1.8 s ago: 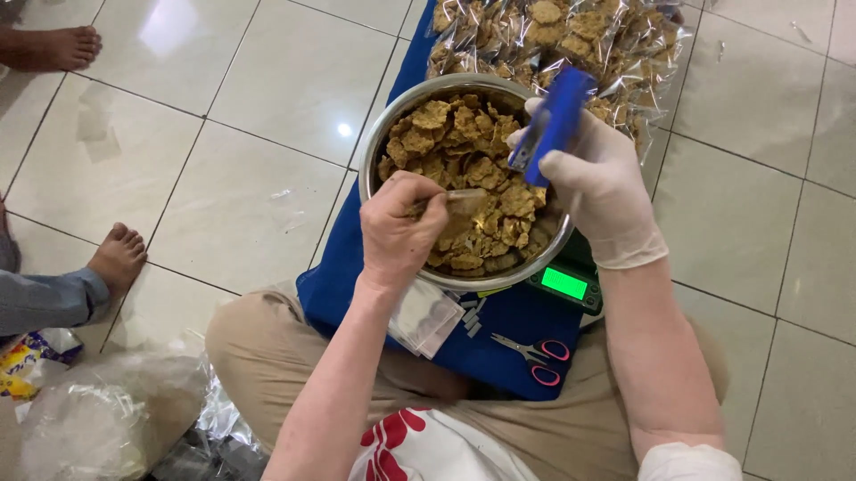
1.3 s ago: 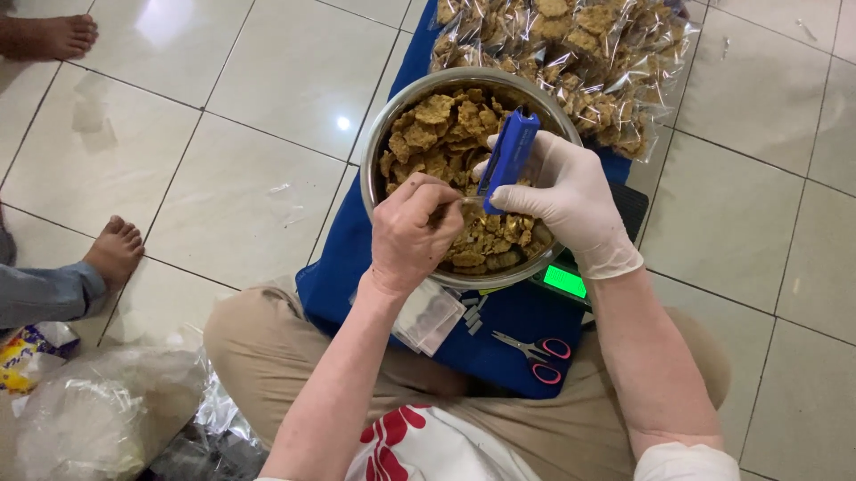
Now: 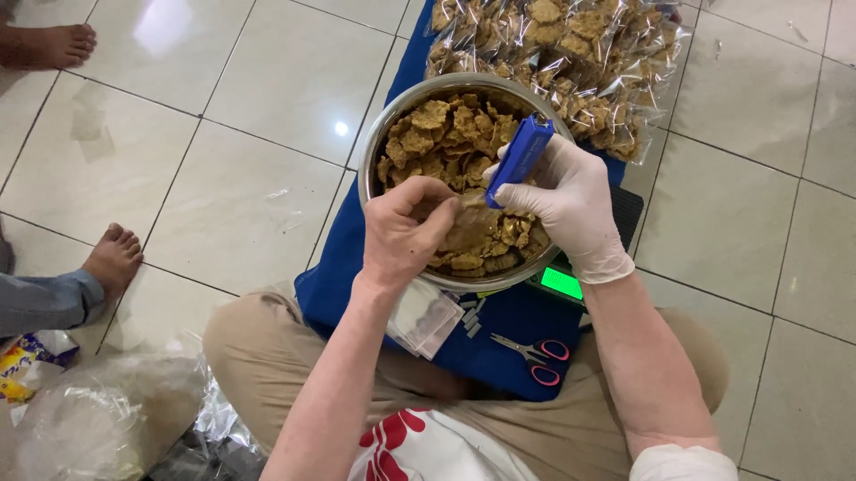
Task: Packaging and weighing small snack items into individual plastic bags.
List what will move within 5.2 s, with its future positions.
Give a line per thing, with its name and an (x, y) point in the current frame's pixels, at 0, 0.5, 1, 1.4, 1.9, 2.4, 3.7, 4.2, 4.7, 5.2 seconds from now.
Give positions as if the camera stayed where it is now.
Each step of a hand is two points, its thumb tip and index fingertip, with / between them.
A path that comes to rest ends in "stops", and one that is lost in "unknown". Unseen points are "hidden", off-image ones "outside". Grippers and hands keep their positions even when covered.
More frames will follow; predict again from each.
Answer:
blue stapler: (519, 160) (521, 159) (496, 167) (497, 163) (501, 159) (536, 131) hidden (498, 191) stops
small clear bag of chips: (467, 220) (469, 223) (468, 228) (468, 226) (468, 226) (471, 221) (461, 206) (463, 208) (458, 197) (590, 102)
left hand: (450, 201)/(455, 201) (446, 196)/(452, 197) (453, 198)/(459, 200) (451, 201)/(459, 198) (447, 206)/(460, 193) (465, 216)/(460, 178) (439, 176)/(443, 174) (437, 181)/(446, 180) (423, 174)/(424, 165) (429, 185)/(422, 154)
right hand: (493, 199)/(509, 154) (491, 201)/(508, 154) (473, 206)/(485, 153) (474, 198)/(485, 150) (474, 191)/(489, 151) (507, 147)/(518, 113) (454, 215)/(462, 202) (465, 217)/(472, 204) (467, 232)/(464, 185) (575, 134)/(593, 99)

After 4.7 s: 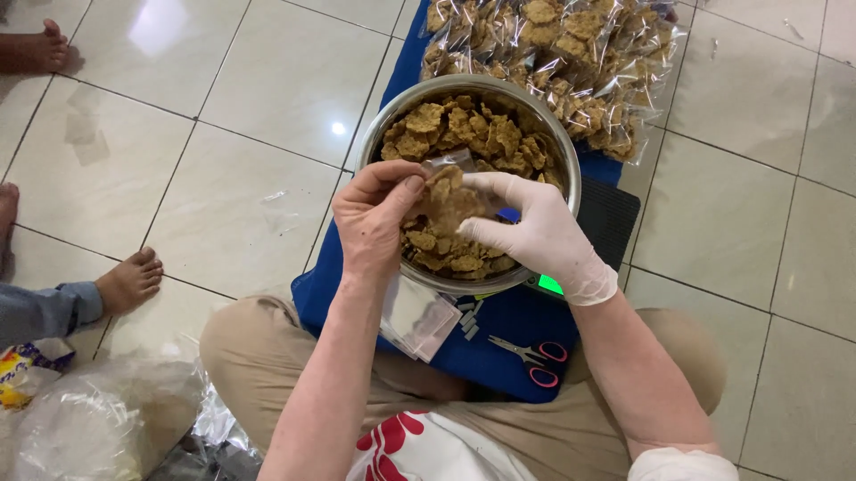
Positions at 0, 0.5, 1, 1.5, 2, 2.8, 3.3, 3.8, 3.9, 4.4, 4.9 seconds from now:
small clear bag of chips: (452, 199) (584, 100) (651, 28) (662, 43) stops
small clear plastic bag: hidden hidden hidden hidden hidden (411, 298) (400, 291) (385, 280) (380, 277) (389, 287) (397, 287)
left hand: (417, 176)/(417, 167) (423, 187)/(415, 155) (436, 200)/(431, 170) (428, 194)/(427, 168) (349, 194)/(348, 168) (383, 281)/(377, 283) (364, 273)/(368, 270) (351, 273)/(354, 271) (342, 272)/(345, 271) (337, 294)/(334, 286) (364, 311)/(360, 309)
right hand: (462, 234)/(459, 186) (569, 133)/(587, 97) (640, 41)/(655, 30) (589, 115)/(596, 80) (435, 293)/(431, 250) (436, 291)/(439, 255) (437, 290)/(439, 257) (436, 290)/(438, 254) (438, 290)/(437, 254) (421, 308)/(411, 257) (446, 293)/(435, 283)

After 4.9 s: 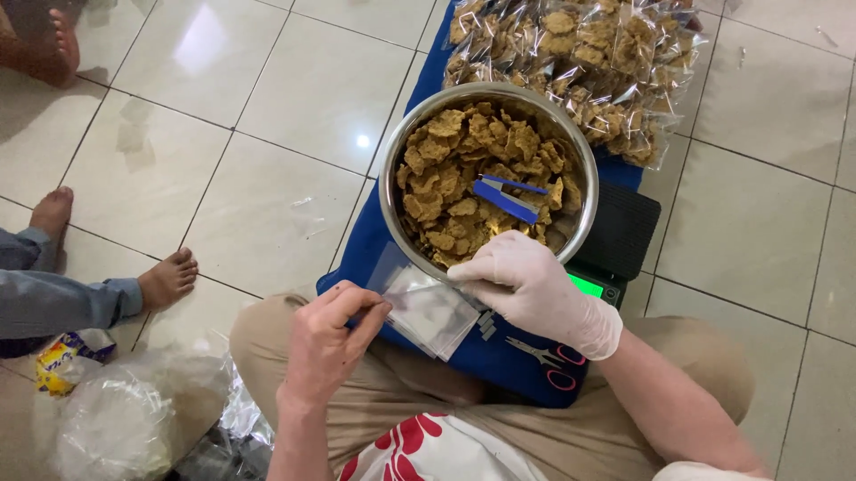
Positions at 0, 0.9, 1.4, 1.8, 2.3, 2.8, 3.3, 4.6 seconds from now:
small clear plastic bag: (417, 286) (445, 266) (473, 233) (447, 191) (454, 188) (468, 204) (473, 208) (470, 216)
golden fried chip: hidden hidden hidden hidden (502, 178) (468, 176) (470, 185) (463, 219)
left hand: (386, 308)/(382, 307) (482, 267)/(487, 280) (483, 236)/(474, 250) (423, 172)/(432, 190) (447, 179)/(446, 191) (456, 184)/(456, 193) (476, 197)/(469, 199) (486, 231)/(480, 188)
right hand: (464, 291)/(454, 281) (487, 277)/(482, 261) (504, 240)/(492, 220) (478, 192)/(465, 209) (515, 181)/(491, 179) (492, 180)/(470, 189) (496, 186)/(480, 193) (502, 197)/(491, 194)

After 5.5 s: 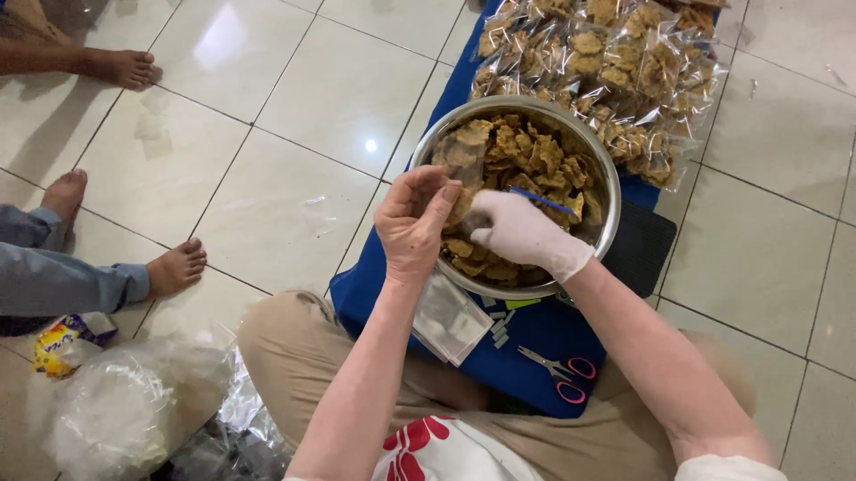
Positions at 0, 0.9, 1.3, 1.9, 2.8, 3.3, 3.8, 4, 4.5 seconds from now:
small clear plastic bag: (457, 171) (504, 213) (513, 211) (512, 219) (517, 205) (516, 201) (510, 206) (517, 206) (521, 218)
golden fried chip: hidden (556, 176) (528, 196) (510, 214) (519, 210) (517, 207) (511, 213) (514, 215) (521, 220)
left hand: (451, 185)/(443, 169) (496, 229)/(495, 193) (496, 231)/(497, 194) (492, 228)/(490, 193) (507, 229)/(505, 207) (507, 238)/(503, 213) (495, 229)/(500, 210) (498, 231)/(504, 217) (497, 232)/(507, 212)
right hand: (472, 238)/(468, 226) (577, 181)/(575, 165) (550, 202)/(541, 181) (524, 230)/(518, 194) (539, 216)/(538, 193) (537, 201)/(539, 183) (527, 216)/(532, 206) (538, 218)/(528, 182) (533, 229)/(529, 219)

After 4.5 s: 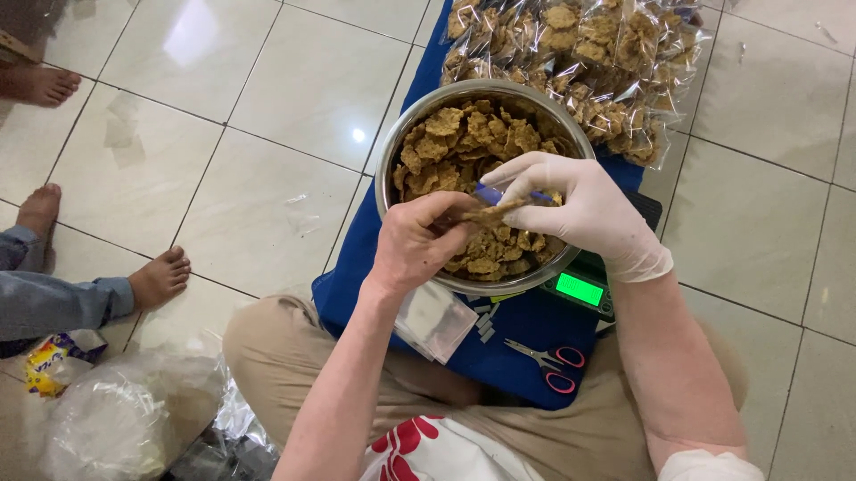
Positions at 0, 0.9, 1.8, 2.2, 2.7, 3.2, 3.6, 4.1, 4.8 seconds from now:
small clear plastic bag: (492, 208) (472, 187) (460, 180) (477, 191) (474, 201) (474, 212) (471, 223) (468, 218) (433, 184)
golden fried chip: (492, 211) (450, 194) (442, 193) (450, 204) (461, 206) hidden hidden hidden hidden
golden fried chip: hidden hidden hidden (556, 158) (522, 187) (482, 209) (475, 224) hidden hidden
left hand: (469, 224)/(478, 203) (457, 210)/(457, 187) (455, 204)/(444, 187) (462, 221)/(455, 196) (465, 224)/(463, 198) (477, 233)/(476, 210) (479, 244)/(481, 210) (477, 239)/(479, 211) (437, 202)/(423, 175)
right hand: (504, 220)/(499, 210) (540, 195)/(518, 156) (463, 215)/(465, 216) (578, 164)/(560, 140) (548, 192)/(532, 171) (506, 212)/(499, 199) (504, 214)/(505, 216) (489, 209)/(488, 210) (484, 210)/(473, 214)

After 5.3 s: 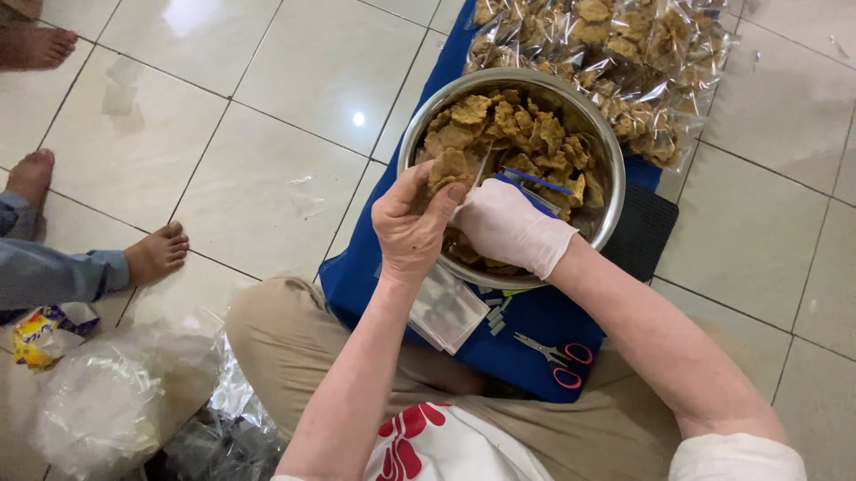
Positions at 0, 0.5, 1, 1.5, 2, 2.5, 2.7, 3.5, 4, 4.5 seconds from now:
small clear plastic bag: (456, 168) (457, 168) (458, 172) (460, 172) (457, 170) (454, 170) (458, 174) (462, 175) (471, 193) (495, 204)
small golden fried chip: hidden hidden hidden hidden hidden hidden hidden hidden (526, 170) (517, 199)
left hand: (461, 186)/(443, 161) (461, 185)/(444, 158) (458, 187)/(448, 161) (457, 182)/(449, 160) (454, 183)/(448, 157) (450, 185)/(445, 159) (453, 186)/(448, 163) (456, 185)/(450, 161) (497, 215)/(472, 172) (505, 224)/(499, 184)
right hand: (465, 230)/(467, 220) (504, 214)/(517, 212) (486, 238)/(485, 240) (529, 198)/(525, 179) (530, 196)/(516, 168) (505, 222)/(510, 228) (477, 224)/(484, 231) (485, 235)/(496, 237) (541, 186)/(526, 161) (545, 201)/(527, 189)

